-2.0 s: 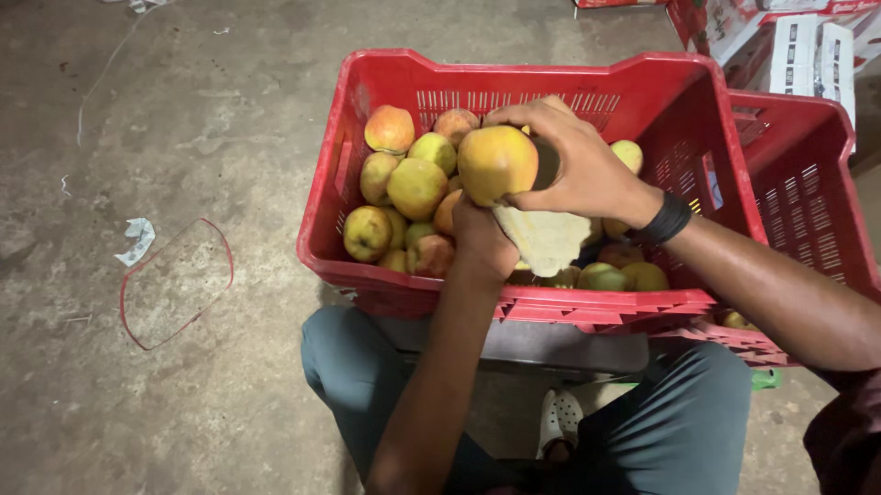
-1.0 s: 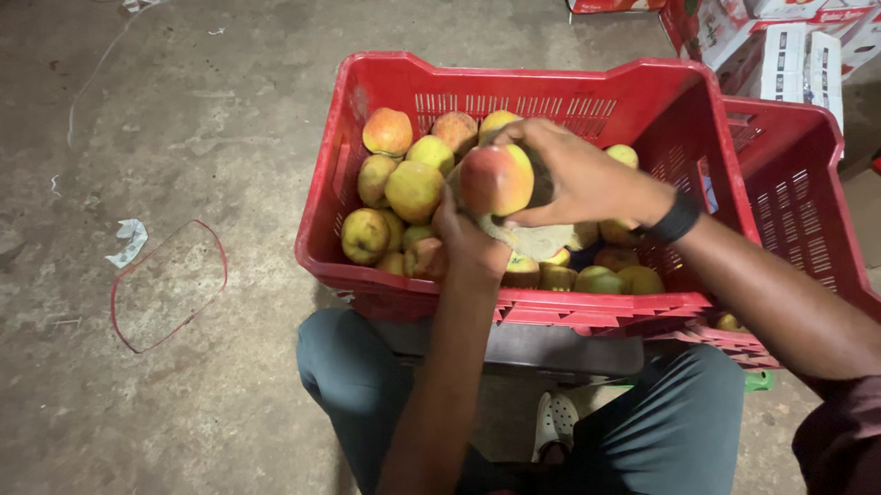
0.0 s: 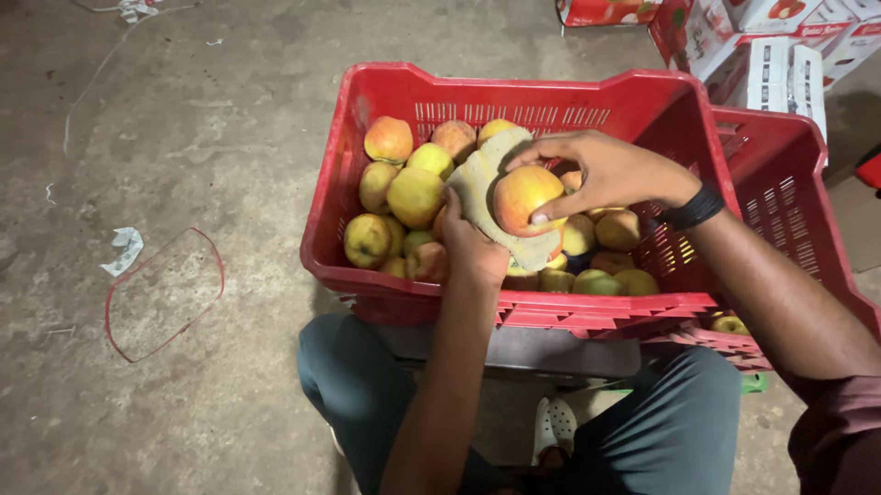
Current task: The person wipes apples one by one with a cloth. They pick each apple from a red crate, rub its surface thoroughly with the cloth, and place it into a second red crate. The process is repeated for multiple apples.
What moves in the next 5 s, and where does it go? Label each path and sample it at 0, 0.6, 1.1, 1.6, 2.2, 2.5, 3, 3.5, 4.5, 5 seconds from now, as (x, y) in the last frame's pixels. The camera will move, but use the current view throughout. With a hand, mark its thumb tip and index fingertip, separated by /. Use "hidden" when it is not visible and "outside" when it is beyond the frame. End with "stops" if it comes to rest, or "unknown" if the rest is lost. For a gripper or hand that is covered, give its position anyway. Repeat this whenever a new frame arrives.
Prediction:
beige wiping cloth: (493, 203) (519, 235) (515, 228) (514, 233) (514, 241) (520, 230) (514, 254) (504, 210) (502, 198) (481, 193)
yellow apple with red blush: (529, 201) (528, 192) (516, 167) (497, 182) (513, 197) (511, 174) (506, 214) (548, 157) (746, 311) (746, 311)
red-orange apple: hidden hidden hidden hidden hidden hidden hidden (557, 243) (557, 243) (534, 246)
left hand: (447, 189)/(484, 167) (467, 185)/(502, 170) (460, 191)/(490, 172) (452, 194)/(483, 174) (460, 189)/(488, 170) (462, 191)/(491, 173) (459, 192)/(495, 176) (454, 193)/(473, 174) (447, 195)/(467, 176) (438, 189)/(458, 167)
right hand: (538, 222)/(511, 171) (530, 221)/(499, 166) (507, 210)/(495, 129) (522, 216)/(501, 141) (527, 223)/(501, 163) (526, 213)/(511, 142) (541, 244)/(494, 170) (556, 191)/(545, 116) (748, 228)/(760, 215) (538, 274)/(508, 216)

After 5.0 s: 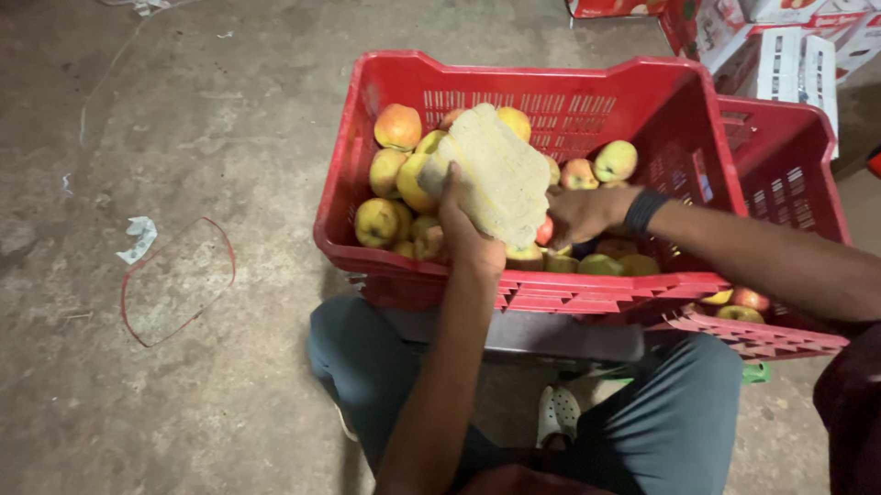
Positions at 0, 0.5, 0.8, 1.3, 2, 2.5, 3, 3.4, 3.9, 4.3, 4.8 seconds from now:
beige wiping cloth: (493, 173) (494, 162) (509, 207) (500, 148) (484, 178) (511, 212) (504, 153) (512, 214) (514, 202) (513, 210) (512, 197)
red-orange apple: (544, 228) (610, 68) (518, 159) (517, 193) (523, 183) (518, 163) (515, 194) (528, 162) (522, 145) (523, 156) (533, 147)
left hand: (450, 168)/(470, 148) (463, 165)/(476, 145) (459, 168)/(483, 146) (457, 171)/(489, 154) (458, 178)/(487, 158) (461, 174)/(489, 150) (457, 177)/(491, 163) (464, 174)/(493, 155) (462, 171)/(492, 150) (463, 172)/(487, 152) (460, 174)/(484, 151)
right hand: (547, 257)/(518, 200) (594, 111)/(637, 30) (548, 199)/(530, 128) (540, 225)/(504, 160) (539, 222)/(511, 154) (530, 200)/(518, 131) (531, 203)/(506, 160) (529, 202)/(514, 135) (540, 173)/(528, 109) (536, 200)/(525, 123) (551, 118)/(539, 107)

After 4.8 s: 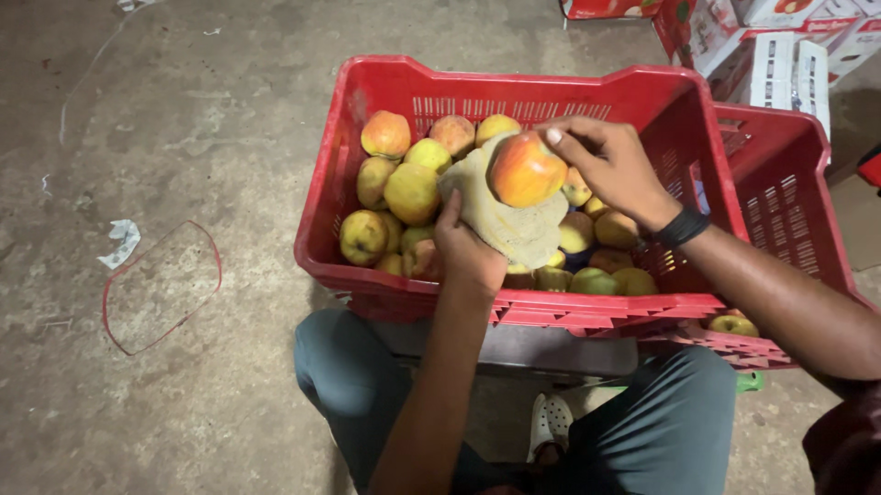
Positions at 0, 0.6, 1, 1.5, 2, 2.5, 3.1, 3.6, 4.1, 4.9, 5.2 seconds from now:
beige wiping cloth: (507, 214) (471, 177) (475, 211) (490, 168) (487, 172) (523, 224) (507, 172) (494, 210) (513, 232) (512, 216) (489, 193)
red-orange apple: (527, 169) (518, 218) (509, 188) (526, 225) (511, 217) (515, 173) (518, 226) (539, 200) (534, 190) (535, 172) (528, 215)
left hand: (454, 191)/(478, 166) (430, 204)/(455, 175) (445, 199)/(470, 171) (449, 195)/(475, 172) (448, 198)/(472, 176) (457, 190)/(484, 166) (461, 185)/(492, 170) (459, 188)/(488, 169) (462, 186)/(493, 167) (457, 188)/(477, 168) (461, 183)/(487, 168)
right hand: (547, 138)/(535, 126) (532, 253)/(503, 178) (513, 233)/(507, 149) (535, 193)/(510, 189) (529, 257)/(501, 183) (541, 187)/(532, 131) (546, 218)/(519, 175) (541, 240)/(511, 174) (536, 225)/(518, 161) (534, 203)/(538, 136) (535, 240)/(513, 187)

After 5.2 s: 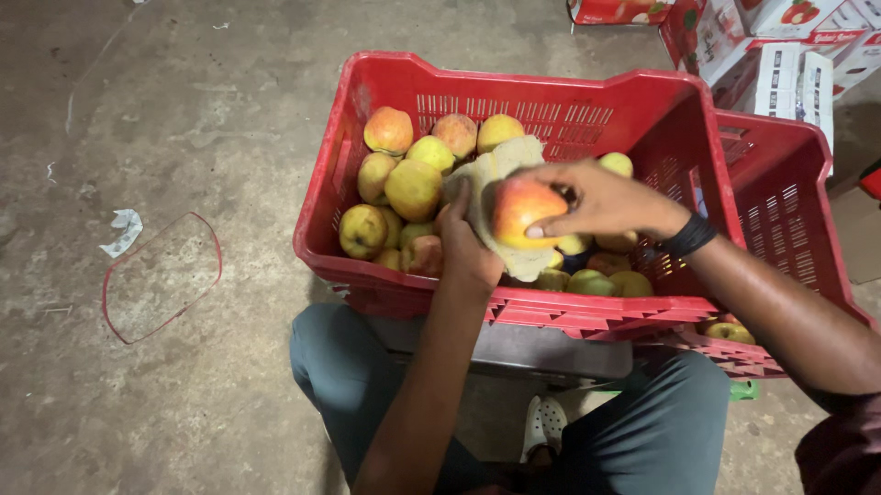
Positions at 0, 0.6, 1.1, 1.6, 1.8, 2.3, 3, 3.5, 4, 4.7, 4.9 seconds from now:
beige wiping cloth: (490, 190) (512, 216) (489, 180) (508, 240) (492, 185) (514, 242) (515, 227) (526, 215) (518, 231) (515, 215) (514, 200)
red-orange apple: (529, 212) (531, 165) (527, 231) (518, 201) (523, 220) (528, 203) (537, 186) (541, 156) (532, 190) (551, 165) (556, 146)
left hand: (462, 179)/(489, 165) (464, 184)/(487, 170) (443, 189)/(467, 169) (452, 185)/(480, 165) (460, 184)/(481, 168) (464, 177)/(492, 163) (465, 179)/(479, 161) (471, 178)/(494, 162) (471, 180)/(499, 164) (464, 180)/(481, 162) (461, 181)/(480, 161)
right hand: (535, 237)/(514, 184) (534, 203)/(541, 134) (547, 264)/(512, 203) (533, 218)/(512, 146) (536, 253)/(512, 190) (547, 231)/(521, 150) (543, 209)/(531, 141) (536, 192)/(544, 116) (539, 223)/(525, 158) (559, 206)/(535, 132) (559, 190)/(554, 110)

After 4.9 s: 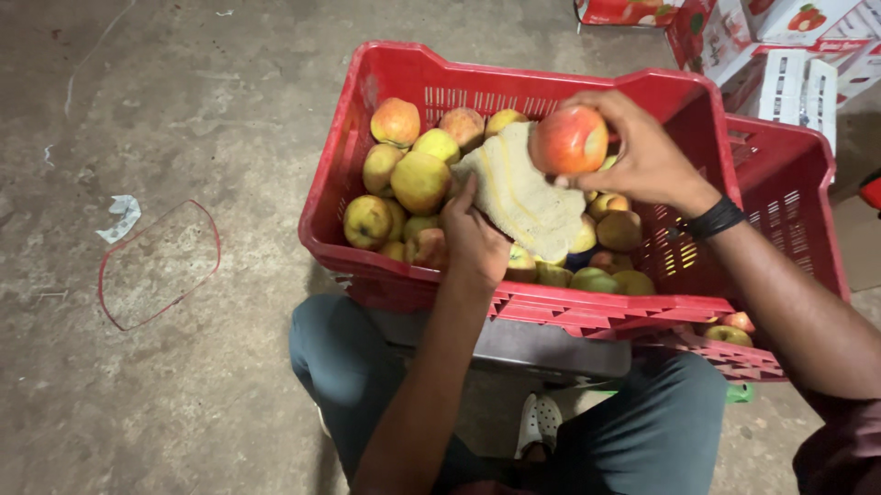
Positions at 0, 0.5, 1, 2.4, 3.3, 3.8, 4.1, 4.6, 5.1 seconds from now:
beige wiping cloth: (523, 195) (522, 192) (521, 189) (520, 198) (506, 192) (503, 211) (513, 213) (516, 206) (496, 185)
red-orange apple: (570, 142) (832, 141) hidden hidden hidden hidden hidden hidden hidden
small yellow-green blushed apple: (619, 230) (619, 230) (619, 230) (591, 138) (531, 187) (533, 174) (534, 161) (534, 154) (527, 191)
right hand: (571, 187)/(569, 105) (802, 146)/(791, 139) (733, 295)/(746, 285) (595, 170)/(591, 126) (549, 202)/(528, 130) (542, 221)/(531, 146) (541, 209)/(535, 126) (542, 197)/(545, 127) (544, 231)/(522, 169)

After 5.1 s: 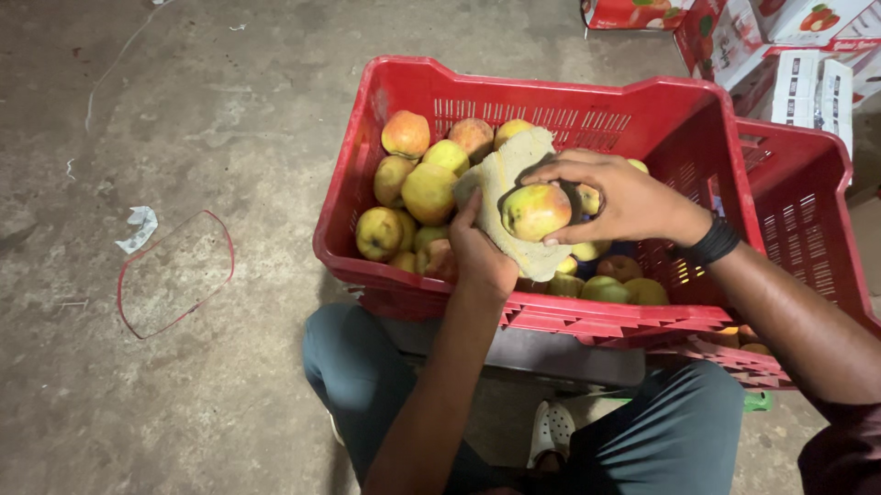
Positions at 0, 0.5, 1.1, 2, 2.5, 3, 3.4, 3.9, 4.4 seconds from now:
beige wiping cloth: (504, 198) (527, 218) (536, 211) (539, 231) (515, 189) (530, 232) (511, 184) (506, 188) (514, 215)
small yellow-green blushed apple: (535, 212) (544, 173) (566, 142) (551, 179) (525, 221) (540, 194) (527, 212) (528, 216) (534, 179)
left hand: (476, 191)/(503, 170) (481, 189)/(507, 168) (492, 188)/(514, 169) (494, 194)/(526, 177) (488, 191)/(525, 182) (492, 194)/(522, 176) (486, 192)/(514, 178) (474, 194)/(493, 174) (478, 190)/(498, 171)
right hand: (552, 244)/(529, 184) (552, 212)/(550, 138) (550, 177)/(580, 108) (557, 212)/(554, 145) (544, 246)/(519, 191) (572, 237)/(544, 150) (551, 246)/(530, 181) (554, 245)/(535, 165) (548, 212)/(547, 146)

